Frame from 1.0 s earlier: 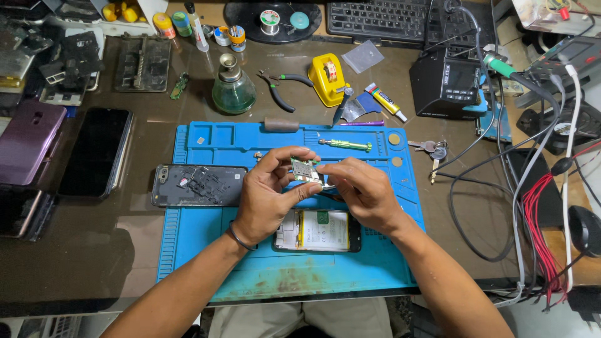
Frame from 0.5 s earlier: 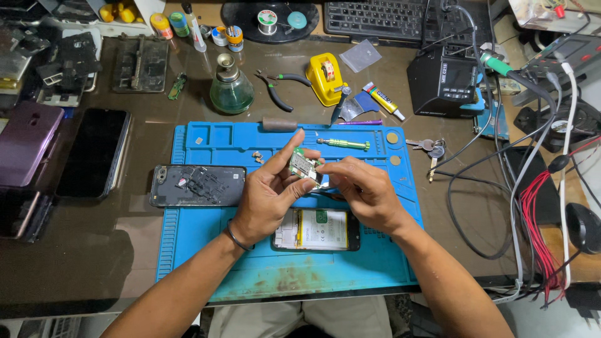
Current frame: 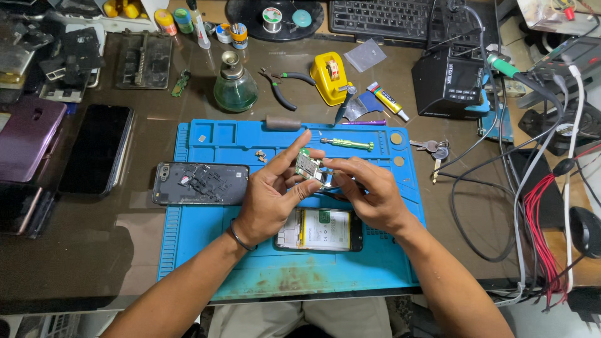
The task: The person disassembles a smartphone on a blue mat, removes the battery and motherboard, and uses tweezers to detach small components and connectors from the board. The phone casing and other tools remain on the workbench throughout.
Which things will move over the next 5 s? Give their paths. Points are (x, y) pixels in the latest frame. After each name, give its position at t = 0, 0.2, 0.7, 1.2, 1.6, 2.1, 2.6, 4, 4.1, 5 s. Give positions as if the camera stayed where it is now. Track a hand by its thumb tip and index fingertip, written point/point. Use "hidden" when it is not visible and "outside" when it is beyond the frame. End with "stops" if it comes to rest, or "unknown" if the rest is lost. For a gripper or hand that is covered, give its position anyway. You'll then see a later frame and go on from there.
thin metal tweezers: hidden hidden hidden hidden hidden hidden hidden (352, 163) (353, 162) (370, 167)
left hand: (315, 183)/(302, 132) (318, 183)/(309, 134) (322, 189)/(312, 138) (323, 187)/(314, 139) (316, 181)/(309, 136) (322, 181)/(317, 164) (314, 174)/(315, 175) (316, 175)/(313, 175) (316, 174)/(314, 175) (312, 170)/(319, 160)
right hand: (338, 176)/(324, 163) (342, 175)/(327, 166) (337, 178)/(321, 169) (342, 175)/(324, 171) (351, 164)/(335, 158) (335, 174)/(321, 161) (334, 177)/(327, 164) (345, 160)/(341, 155) (347, 159)/(345, 154) (361, 158)/(359, 183)

